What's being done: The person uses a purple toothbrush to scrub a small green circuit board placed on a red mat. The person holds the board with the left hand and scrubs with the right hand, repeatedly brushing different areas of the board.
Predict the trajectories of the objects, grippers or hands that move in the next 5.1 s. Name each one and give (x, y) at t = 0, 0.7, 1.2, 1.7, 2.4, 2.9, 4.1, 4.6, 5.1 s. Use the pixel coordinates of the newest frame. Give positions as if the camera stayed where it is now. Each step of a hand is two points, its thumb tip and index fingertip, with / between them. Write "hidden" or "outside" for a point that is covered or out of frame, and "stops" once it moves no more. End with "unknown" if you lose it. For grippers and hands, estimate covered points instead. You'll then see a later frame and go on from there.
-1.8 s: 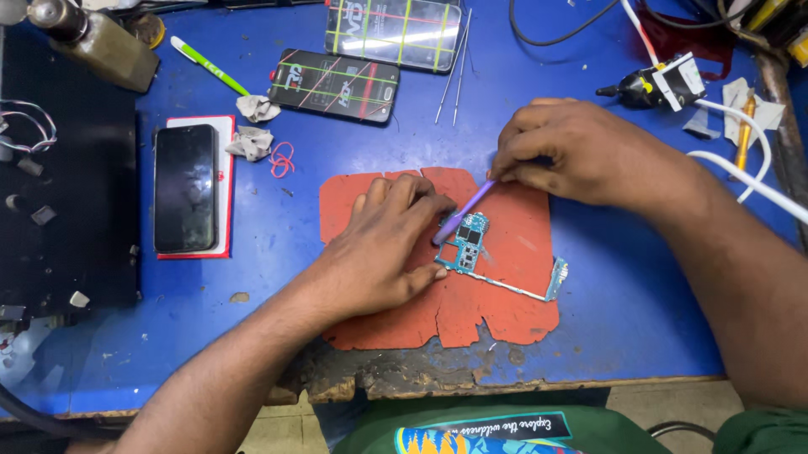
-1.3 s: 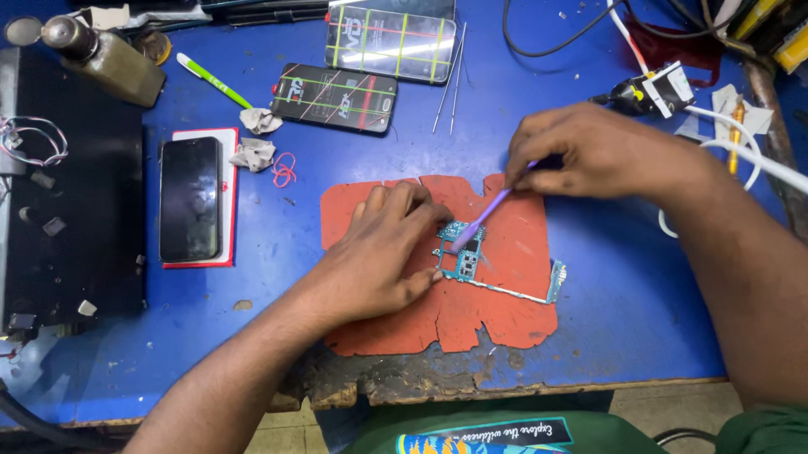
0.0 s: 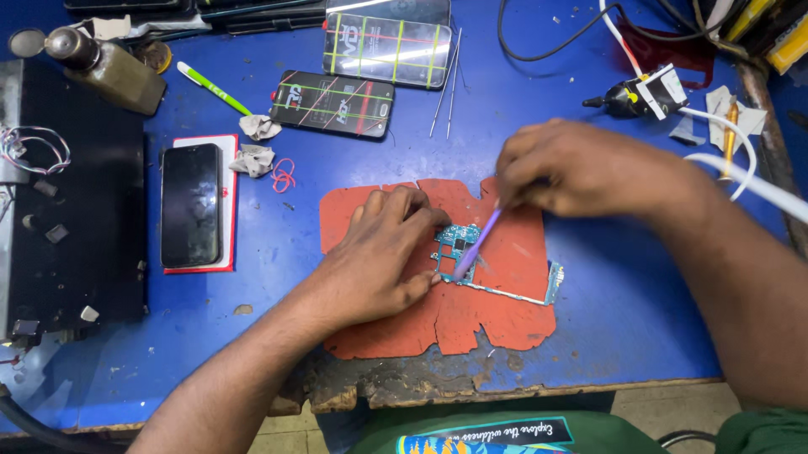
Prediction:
purple toothbrush: (481, 240) (486, 230) (476, 249) (490, 227) (491, 222) (474, 246) (473, 214) (486, 201) (475, 237)
right hand: (532, 204)/(512, 203) (530, 199)/(512, 200) (530, 207)/(515, 210) (527, 195)/(511, 195) (534, 189)/(511, 190) (533, 204)/(511, 207) (537, 178)/(510, 186) (532, 173)/(512, 172) (529, 203)/(513, 202)

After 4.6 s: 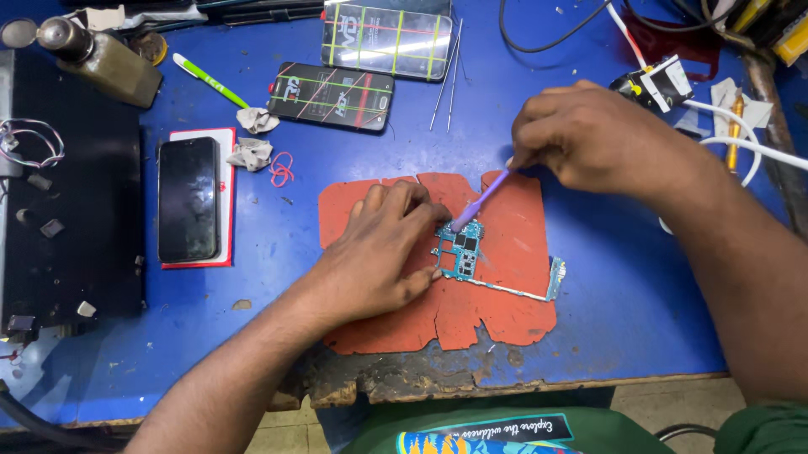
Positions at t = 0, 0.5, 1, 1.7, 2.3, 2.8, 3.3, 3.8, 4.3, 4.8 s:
purple toothbrush: (487, 194) (476, 231) (492, 207) (489, 213) (492, 215) (485, 226) (477, 241) (493, 202) (474, 237) (481, 224)
right hand: (534, 164)/(513, 164) (531, 195)/(514, 194) (527, 186)/(510, 174) (513, 187)/(504, 172) (508, 194)/(497, 178) (515, 191)/(504, 182) (513, 204)/(506, 194) (509, 178)/(504, 169) (514, 199)/(506, 187) (510, 190)/(497, 179)

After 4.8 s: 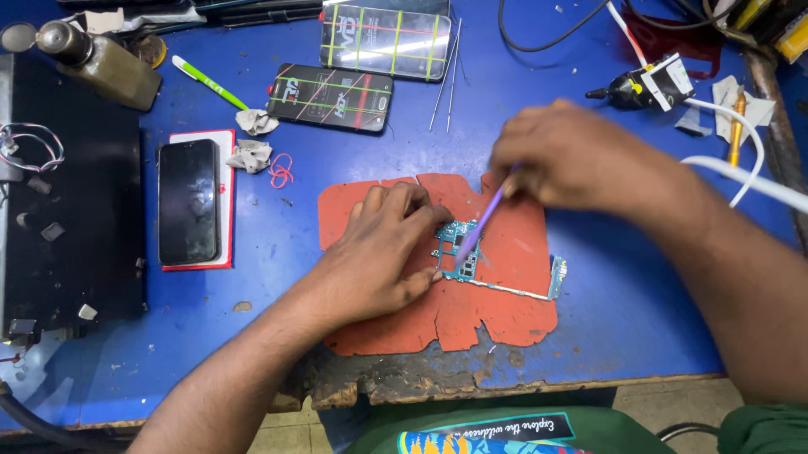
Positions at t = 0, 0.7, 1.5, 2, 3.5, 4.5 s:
purple toothbrush: (481, 224) (479, 225) (490, 209) (475, 228) (486, 203) (489, 221)

